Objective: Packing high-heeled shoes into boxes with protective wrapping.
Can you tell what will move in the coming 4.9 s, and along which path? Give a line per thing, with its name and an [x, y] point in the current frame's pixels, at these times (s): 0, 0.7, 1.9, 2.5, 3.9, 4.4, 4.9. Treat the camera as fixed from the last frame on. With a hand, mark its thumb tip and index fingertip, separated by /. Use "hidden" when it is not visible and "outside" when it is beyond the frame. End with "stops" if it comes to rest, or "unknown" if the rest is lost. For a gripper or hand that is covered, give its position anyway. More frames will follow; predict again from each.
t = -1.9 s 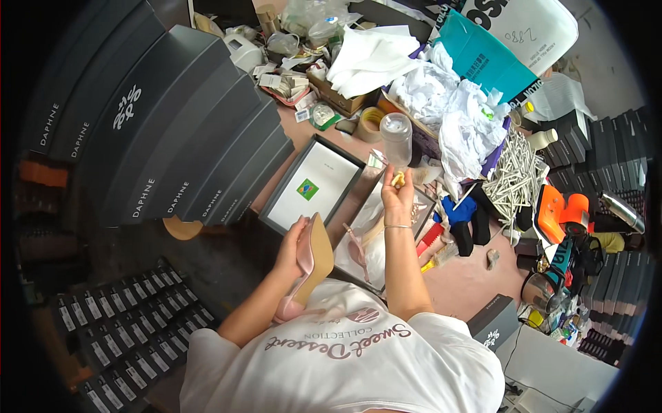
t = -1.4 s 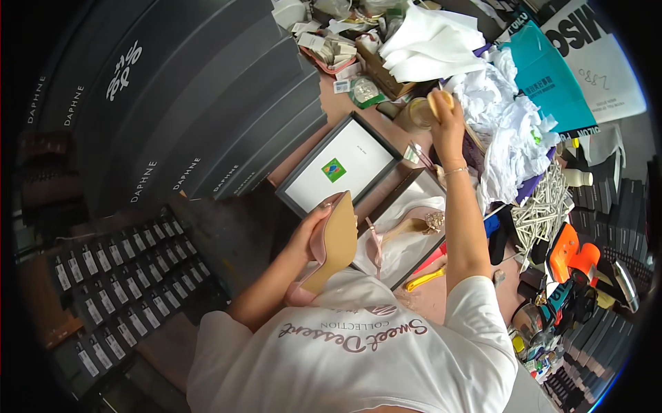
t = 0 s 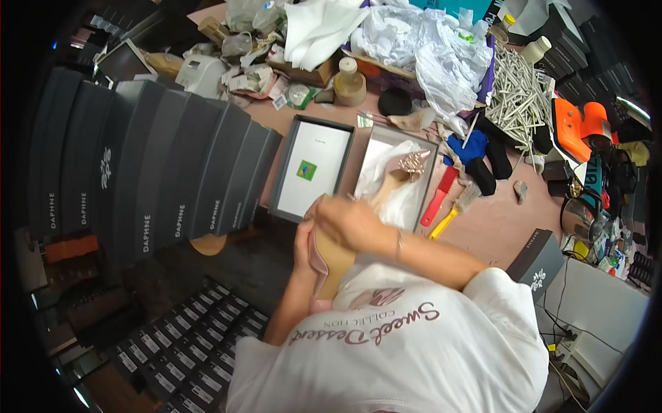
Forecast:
pink jeweled high-heeled shoe: [328, 260] [329, 252] [329, 249] [330, 237] [324, 147] stops
pink jeweled high-heeled shoe: [393, 181] [393, 181] [393, 181] [393, 181] [359, 241] [343, 252] [336, 252]
left hand: [309, 218]/[324, 200] [308, 221]/[330, 210] [313, 215]/[337, 207] [307, 202]/[326, 187] [329, 201]/[358, 198] [335, 209]/[363, 203] [322, 210]/[352, 203]
right hand: [322, 219]/[326, 217] [340, 260]/[343, 254] [346, 264]/[349, 259] [347, 181]/[348, 183] [343, 161]/[344, 164] [358, 220]/[362, 218] [335, 231]/[341, 226]

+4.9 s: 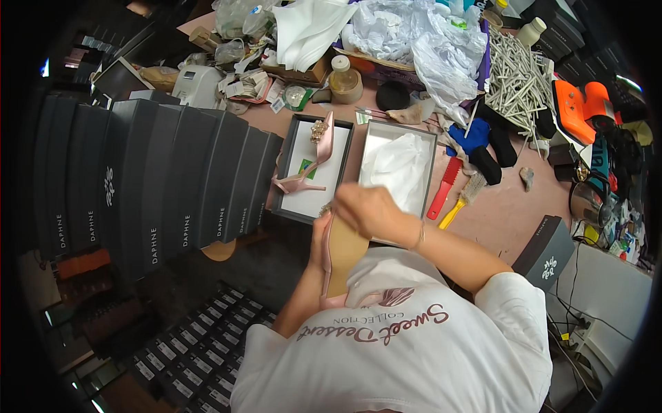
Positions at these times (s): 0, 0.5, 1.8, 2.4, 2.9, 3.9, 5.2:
pink jeweled high-heeled shoe: [317, 157] [317, 157] [317, 157] [317, 157] [317, 157] [317, 157] [322, 178]
pink jeweled high-heeled shoe: [341, 253] [338, 245] [342, 232] [317, 216] [311, 197] [378, 191] [378, 190]
left hand: [323, 212]/[353, 203] [317, 211]/[347, 201] [321, 197]/[353, 190] [290, 183]/[320, 167] [284, 158]/[315, 143] [304, 187]/[304, 185] [319, 197]/[319, 190]
right hand: [337, 232]/[342, 227] [351, 244]/[354, 240] [354, 242]/[357, 238] [351, 131]/[350, 124] [342, 238]/[337, 234] [386, 221]/[386, 214] [397, 193]/[398, 184]

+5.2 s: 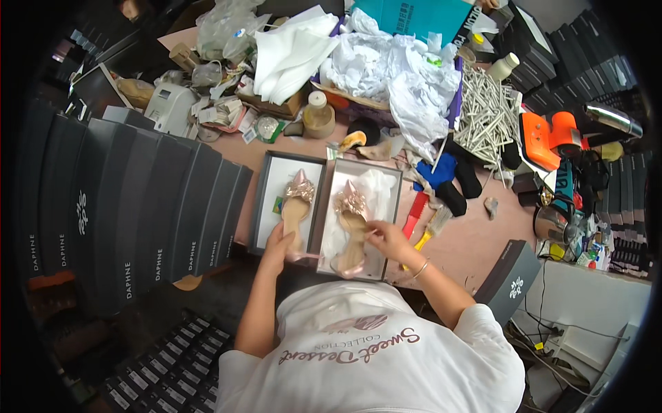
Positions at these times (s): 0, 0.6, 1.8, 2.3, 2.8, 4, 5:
white translucent wrapping sheet: hidden [366, 47] [322, 261] [323, 248] [327, 254] [299, 219] [324, 246]
left hand: [290, 230]/[289, 222] [276, 225]/[270, 215] [265, 248]/[288, 236] [291, 233]/[297, 231] [305, 247]/[306, 237] [259, 222]/[267, 215] [249, 258]/[250, 251]
right hand: [368, 229]/[368, 220] [364, 49]/[370, 51] [361, 269]/[361, 263] [336, 237]/[342, 226] [329, 236]/[328, 234] [394, 150]/[390, 135] [404, 212]/[406, 205]

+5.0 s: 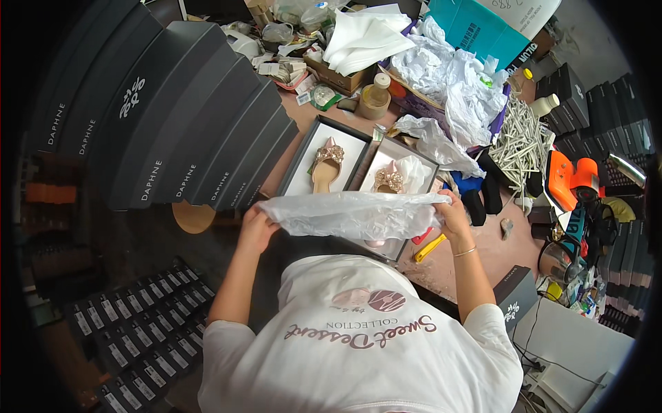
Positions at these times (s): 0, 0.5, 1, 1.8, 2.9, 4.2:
pink jeweled high-heeled shoe: [326, 168] [326, 168] [326, 168] [326, 168] [318, 258] [321, 254]
white translucent wrapping sheet: [350, 215] [350, 217] [345, 225] [347, 209] [315, 193] [327, 195]
left hand: [272, 210]/[274, 203] [261, 203]/[269, 193] [277, 210]/[270, 206] [288, 180]/[297, 162] [321, 211]/[344, 213] [329, 233]/[338, 217]
right hand: [431, 202]/[434, 196] [442, 209]/[444, 203] [428, 217]/[423, 196] [369, 214]/[370, 194] [353, 229]/[346, 218] [380, 209]/[363, 176]

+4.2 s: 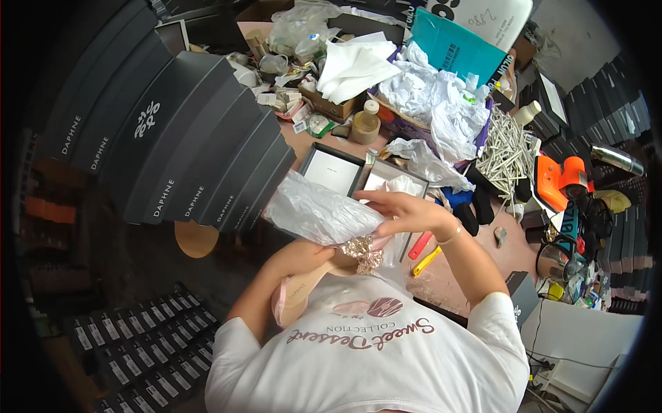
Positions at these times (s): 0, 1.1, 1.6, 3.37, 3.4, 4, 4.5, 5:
pink jeweled high-heeled shoe: [323, 271] [323, 259] [324, 255] [331, 248] [329, 247] [332, 241] [318, 200] [313, 188]
white translucent wrapping sheet: [326, 214] [357, 219] [364, 211] [322, 212] [321, 213] [323, 204] [324, 177] [314, 168]
white translucent wrapping sheet: [427, 163] [427, 163] [427, 163] [427, 163] [427, 163] [427, 163] [427, 163] [396, 214]
left hand: [329, 250]/[337, 236] [335, 231]/[336, 200] [324, 225]/[322, 202] [326, 226]/[311, 198] [325, 228]/[310, 199] [324, 213]/[310, 196] [320, 189]/[317, 162] [377, 236]/[391, 209]
right hand: [374, 222]/[357, 195] [373, 215]/[374, 203] [381, 193]/[386, 193] [330, 231]/[334, 205] [329, 233]/[333, 205] [333, 217]/[339, 197] [407, 181]/[421, 160] [411, 233]/[407, 218]

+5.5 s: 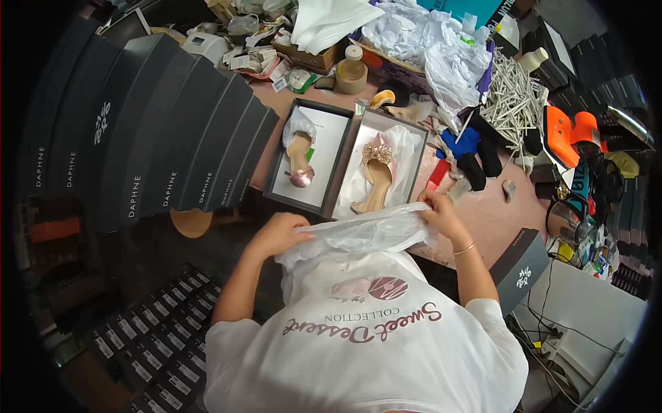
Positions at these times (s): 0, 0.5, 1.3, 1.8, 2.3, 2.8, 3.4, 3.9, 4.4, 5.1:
pink jeweled high-heeled shoe: [375, 176] [375, 176] [375, 176] [375, 176] [375, 176] [375, 176] [350, 206] [328, 266] [328, 258] [334, 256]
white translucent wrapping sheet: [357, 231] [354, 215] [358, 208] [349, 208] [359, 213] [390, 193] [362, 177] [381, 175] [327, 190] [310, 193]
left hand: [307, 235]/[306, 227] [278, 221]/[282, 206] [251, 177]/[274, 185] [277, 204]/[294, 190] [281, 196]/[305, 178] [309, 209]/[315, 200] [346, 182]/[351, 167] [318, 232]/[342, 208] [323, 209]/[330, 200] [326, 202]/[319, 184]
right hand: [416, 212]/[418, 207] [434, 195]/[435, 184] [456, 201]/[456, 198] [382, 198]/[374, 180] [401, 218]/[396, 178] [386, 202]/[381, 203] [364, 215]/[358, 213] [390, 174]/[389, 168] [371, 212]/[366, 206] [353, 205]/[347, 184]

